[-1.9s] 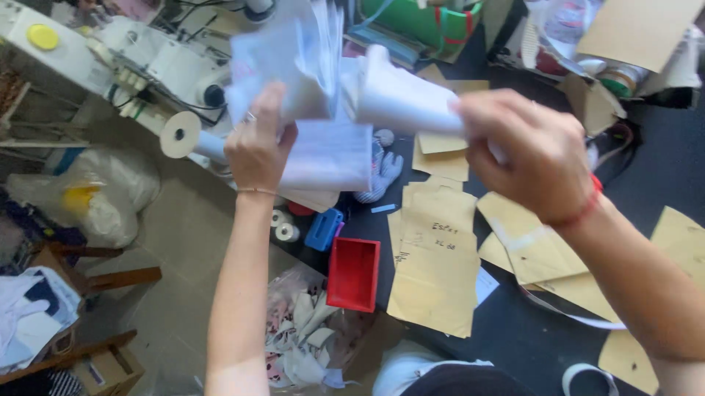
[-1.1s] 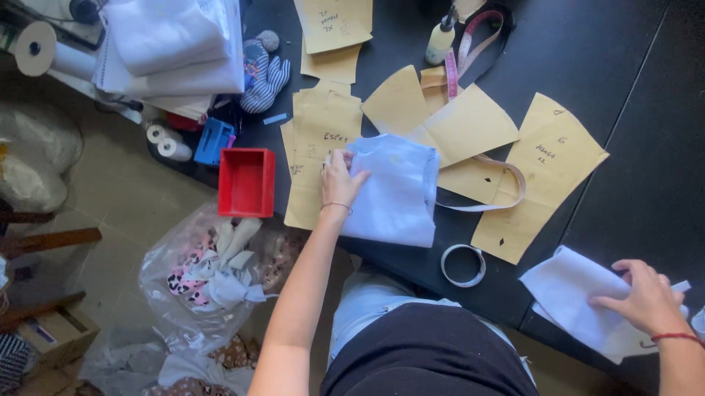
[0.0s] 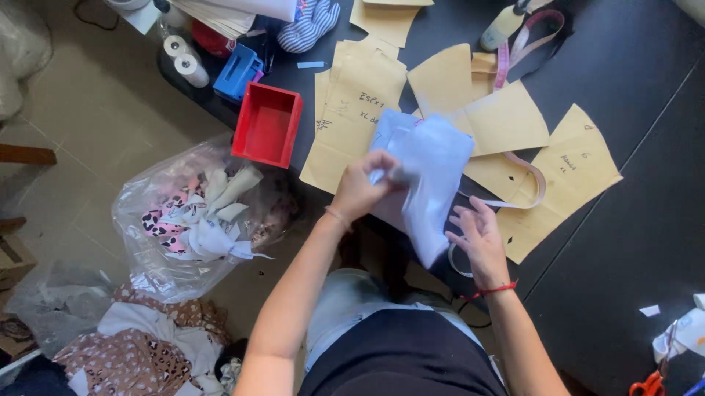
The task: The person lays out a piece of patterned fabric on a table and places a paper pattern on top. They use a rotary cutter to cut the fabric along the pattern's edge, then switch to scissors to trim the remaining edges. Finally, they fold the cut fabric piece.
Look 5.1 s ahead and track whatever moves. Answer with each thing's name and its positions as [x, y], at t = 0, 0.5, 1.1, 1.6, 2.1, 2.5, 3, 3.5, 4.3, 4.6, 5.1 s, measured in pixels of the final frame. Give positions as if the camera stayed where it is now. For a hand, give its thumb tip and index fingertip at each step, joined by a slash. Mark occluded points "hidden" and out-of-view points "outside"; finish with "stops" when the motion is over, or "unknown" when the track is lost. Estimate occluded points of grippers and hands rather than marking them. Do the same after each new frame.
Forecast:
folded white printed fabric remnant: [394, 154] [448, 159] [297, 302] [146, 385] outside stops
orange-handled scissors: [654, 376] [654, 376] [654, 376] [654, 376] [654, 376] [654, 376] [654, 376] [639, 373] outside outside outside
patterned fabric offcut strip: hidden hidden hidden hidden hidden hidden [664, 319] [664, 319] [634, 285] [612, 284] [613, 285]
left hand: [401, 182]/[400, 171] [428, 188]/[411, 155] outside outside [257, 389]/[256, 375] [342, 371]/[343, 356] [484, 387]/[489, 380] [643, 358]/[634, 347] [675, 296]/outside [695, 354]/outside [704, 351]/outside
right hand: [466, 213]/[472, 199] [453, 226]/[454, 209] [237, 392]/[245, 366] outside outside outside outside outside/[658, 388] outside outside/[684, 378] outside/[695, 379]

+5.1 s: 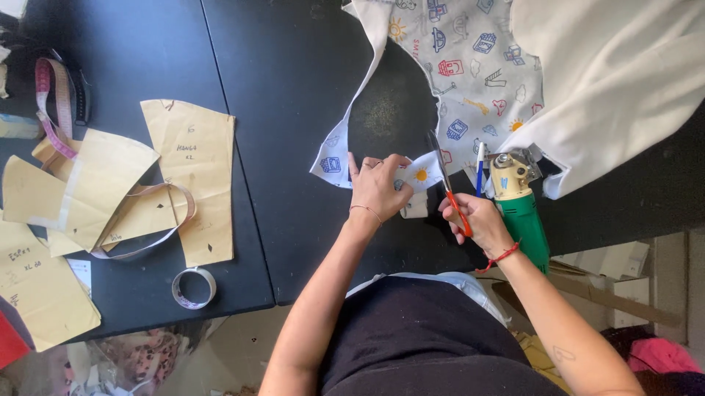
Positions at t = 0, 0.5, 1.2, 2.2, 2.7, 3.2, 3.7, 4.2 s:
orange-handled scissors: [448, 190] [446, 192] [324, 234] [125, 305] [84, 303] [96, 296] stops
green electric rotary cutter: [520, 209] [520, 209] [520, 209] hidden hidden [509, 219] [482, 238] [299, 230]
patterned fabric offcut strip: [352, 176] [361, 159] [201, 293] outside stops
left hand: [407, 189]/[406, 166] [367, 177]/[358, 167] [157, 344]/[140, 346] outside [51, 355]/[39, 345] [213, 300]/[215, 291] [279, 266]/[272, 249] [199, 230]/[181, 206]
right hand: [438, 206]/[440, 207] [432, 213]/[437, 203] [333, 265]/[329, 244] [139, 327]/[131, 307] [115, 322]/[105, 306] [457, 237]/[490, 218] [452, 254]/[479, 236] [288, 242]/[298, 214]

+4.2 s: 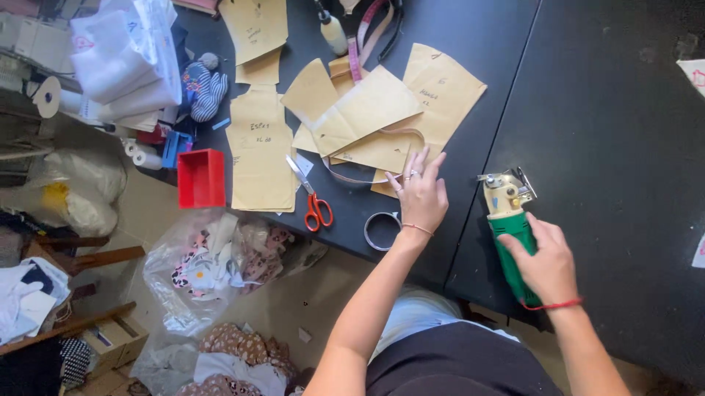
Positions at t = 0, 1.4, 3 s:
large patterned white fabric: [695, 82] [695, 82] outside
left hand: [438, 185]/[443, 158] [483, 193]/[486, 184] outside
right hand: [512, 238]/[531, 218] [574, 217]/[577, 199] outside

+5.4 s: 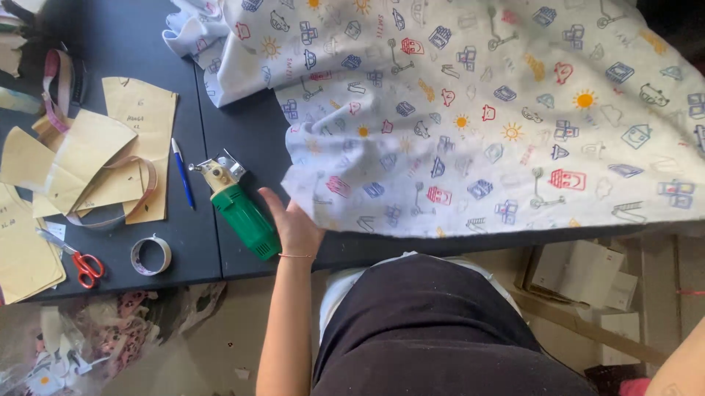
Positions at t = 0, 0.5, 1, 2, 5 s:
large patterned white fabric: [474, 116] [459, 149] [445, 78] [474, 136] [493, 237]
left hand: [272, 177]/[307, 164] [310, 283]/[288, 249] [246, 109]/[254, 100] [324, 277]/[316, 281] [333, 390]/[329, 386]

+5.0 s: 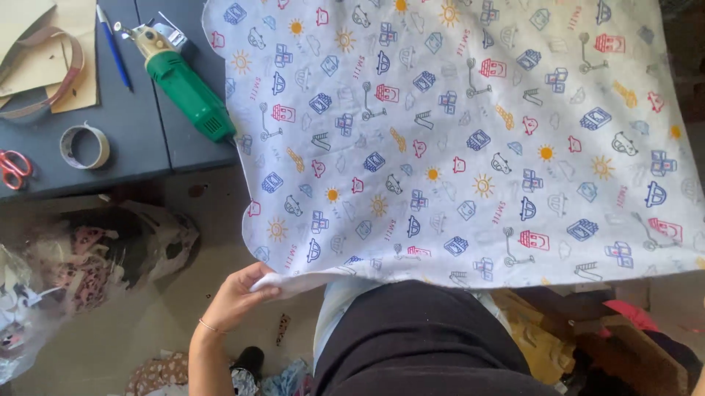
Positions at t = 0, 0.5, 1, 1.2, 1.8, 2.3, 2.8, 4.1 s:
large patterned white fabric: [457, 143] [366, 36] outside outside outside outside outside outside
left hand: [281, 290]/[276, 287] [173, 131]/[162, 116] outside outside outside [320, 71]/[294, 31] [242, 144]/[261, 109] outside

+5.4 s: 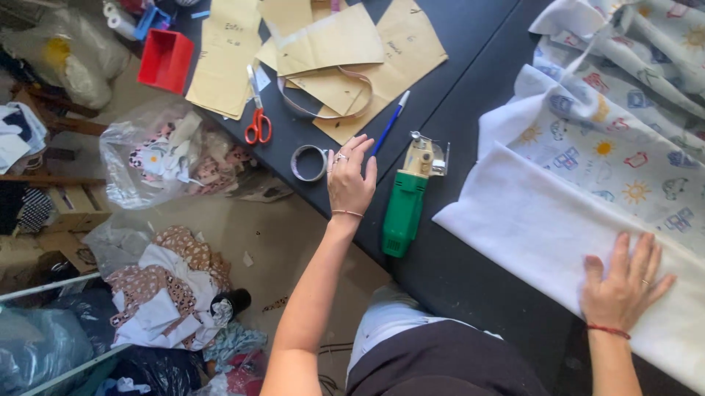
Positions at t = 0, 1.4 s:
tan paper bodice pattern: [226, 49] [286, 33]
left hand: [372, 159]/[373, 143] [297, 122]/[284, 128]
right hand: [589, 256]/[624, 237] [476, 229]/[483, 202]

